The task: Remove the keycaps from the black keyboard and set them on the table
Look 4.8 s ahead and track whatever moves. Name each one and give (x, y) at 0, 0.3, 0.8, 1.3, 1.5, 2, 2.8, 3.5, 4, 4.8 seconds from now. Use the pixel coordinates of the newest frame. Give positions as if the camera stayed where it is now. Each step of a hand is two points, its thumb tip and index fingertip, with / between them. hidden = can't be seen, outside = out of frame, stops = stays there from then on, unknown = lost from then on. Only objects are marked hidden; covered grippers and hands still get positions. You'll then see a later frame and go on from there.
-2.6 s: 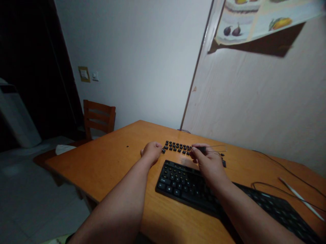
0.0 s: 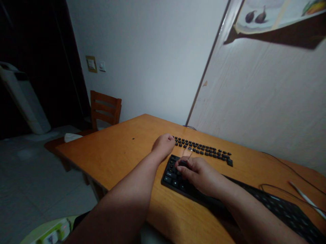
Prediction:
wire keycap puller with black handle: (183, 163) (181, 163) (187, 161) (197, 157) (205, 152) (203, 150) (196, 159) (185, 151) (181, 149) (203, 152)
small black keycap: hidden hidden hidden (186, 171) (187, 156) (188, 153) (189, 152) (179, 148) (176, 148) hidden
left hand: (173, 142)/(174, 143) (174, 142)/(175, 144) (175, 143)/(176, 144) (180, 148)/(181, 148) (184, 148)/(186, 148) (188, 154)/(188, 148) (187, 153)/(187, 144) unknown
right hand: (179, 168)/(177, 171) (176, 169)/(177, 174) (180, 162)/(182, 169) (188, 157)/(189, 164) (195, 149)/(194, 157) (195, 145)/(192, 147) (191, 155)/(191, 152) (182, 150)/(182, 149) (178, 149)/(179, 148) (191, 153)/(193, 154)

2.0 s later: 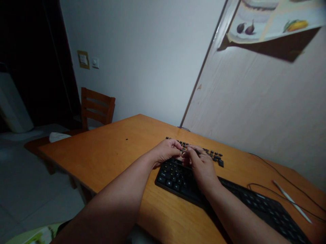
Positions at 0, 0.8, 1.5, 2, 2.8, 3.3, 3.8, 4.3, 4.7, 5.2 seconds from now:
wire keycap puller with black handle: (197, 152) (189, 160) (179, 152) (176, 150) (197, 153) (188, 162) (183, 163) (188, 163) (197, 157) (199, 154)
small black keycap: (182, 154) (183, 153) (173, 149) (170, 149) hidden hidden hidden hidden hidden hidden
small black keycap: hidden hidden hidden hidden hidden hidden hidden hidden (186, 170) (187, 155)
right hand: (189, 147)/(186, 148) (185, 156)/(185, 154) (176, 152)/(176, 150) (173, 151)/(173, 149) (185, 155)/(187, 156) (181, 166)/(181, 173) (176, 166)/(178, 174) (177, 164)/(180, 169) (186, 159)/(189, 164) (190, 149)/(190, 155)

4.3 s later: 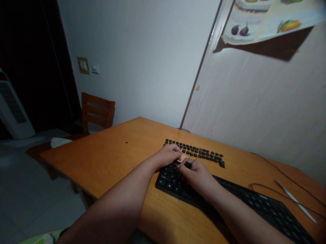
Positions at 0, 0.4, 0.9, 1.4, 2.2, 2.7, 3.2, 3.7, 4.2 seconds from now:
wire keycap puller with black handle: (188, 165) (197, 159) (199, 155) (193, 162) (181, 155) (180, 153) (202, 156) (195, 170) (190, 169)
small black keycap: hidden (186, 172) (186, 157) (184, 157) (177, 152) stops
left hand: (180, 157)/(182, 155) (181, 158)/(182, 157) (186, 157)/(185, 155) (184, 158)/(183, 150) (168, 142)/(169, 142) (169, 143)/(169, 143) (174, 147)/(174, 146) (178, 154)/(179, 152) (180, 156)/(181, 154)
right hand: (177, 166)/(181, 171) (186, 161)/(189, 166) (189, 151)/(189, 157) (186, 160)/(184, 155) (180, 156)/(179, 154) (177, 154)/(179, 153) (190, 156)/(192, 159) (186, 173)/(186, 179) (180, 172)/(184, 179)

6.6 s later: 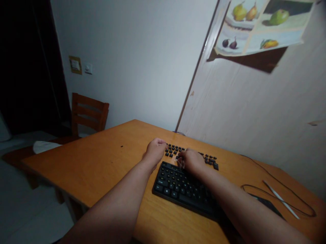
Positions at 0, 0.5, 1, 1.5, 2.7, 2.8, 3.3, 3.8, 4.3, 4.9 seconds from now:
wire keycap puller with black handle: (182, 161) (181, 159) (205, 158) (198, 174) (197, 171) (198, 171) (205, 166) (197, 173) (196, 163) (185, 160)
small black keycap: hidden hidden hidden hidden hidden hidden (189, 168) (185, 164) (187, 159) (181, 159)
left hand: (168, 147)/(167, 144) (167, 148)/(167, 145) (173, 152)/(174, 149) (180, 161)/(180, 159) (181, 166)/(183, 164) (181, 166)/(183, 164) (188, 167)/(189, 165) (185, 166)/(185, 157) (175, 150)/(173, 145) (171, 151)/(171, 147)
right hand: (180, 159)/(180, 158) (178, 158)/(179, 157) (194, 157)/(194, 160) (189, 176)/(187, 181) (186, 173)/(190, 179) (189, 172)/(192, 178) (194, 161)/(195, 169) (189, 169)/(187, 163) (190, 161)/(190, 159) (184, 160)/(183, 159)

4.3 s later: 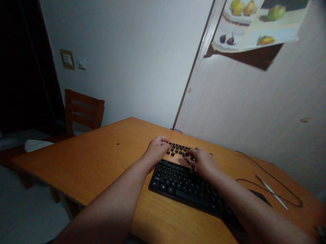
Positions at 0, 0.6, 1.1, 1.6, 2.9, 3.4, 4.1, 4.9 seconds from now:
wire keycap puller with black handle: (192, 159) (182, 157) (204, 153) (184, 156) (176, 155) (177, 153) (201, 162) (195, 174)
small black keycap: (184, 155) (178, 156) (178, 156) (178, 156) (172, 153) (172, 153) (177, 156) (177, 156)
left hand: (171, 147)/(169, 142) (168, 148)/(168, 144) (169, 150)/(170, 147) (167, 150)/(169, 148) (167, 149)/(169, 149) (168, 149)/(169, 148) (171, 151)/(172, 150) (174, 155)/(175, 154)
right hand: (187, 157)/(187, 156) (180, 157)/(180, 156) (194, 151)/(191, 153) (181, 157)/(182, 156) (174, 156)/(175, 154) (175, 154)/(174, 153) (191, 165)/(190, 168) (186, 176)/(187, 184)

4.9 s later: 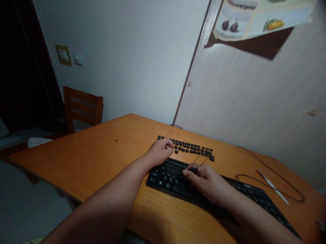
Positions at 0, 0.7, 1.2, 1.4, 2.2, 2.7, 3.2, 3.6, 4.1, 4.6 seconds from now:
wire keycap puller with black handle: (193, 170) (206, 162) (203, 163) (196, 170) (189, 156) (192, 152) (214, 159) (205, 170) (195, 169) (205, 163)
small black keycap: hidden (191, 168) (183, 160) (183, 161) (182, 152) (181, 153) (181, 153) (181, 153) (181, 153) hidden
left hand: (173, 151)/(174, 150) (182, 163)/(184, 161) (183, 163)/(184, 155) (183, 162)/(184, 152) (169, 143)/(168, 140) (169, 143)/(168, 140) (161, 138)/(161, 136) (164, 125)/(163, 123) (174, 136)/(173, 134) (187, 158)/(189, 156)
right hand: (184, 172)/(185, 180) (194, 158)/(199, 166) (194, 160)/(189, 151) (188, 166)/(185, 158) (186, 155)/(184, 153) (187, 151)/(187, 148) (203, 159)/(203, 161) (196, 173)/(194, 177) (187, 174)/(191, 181) (195, 166)/(198, 172)

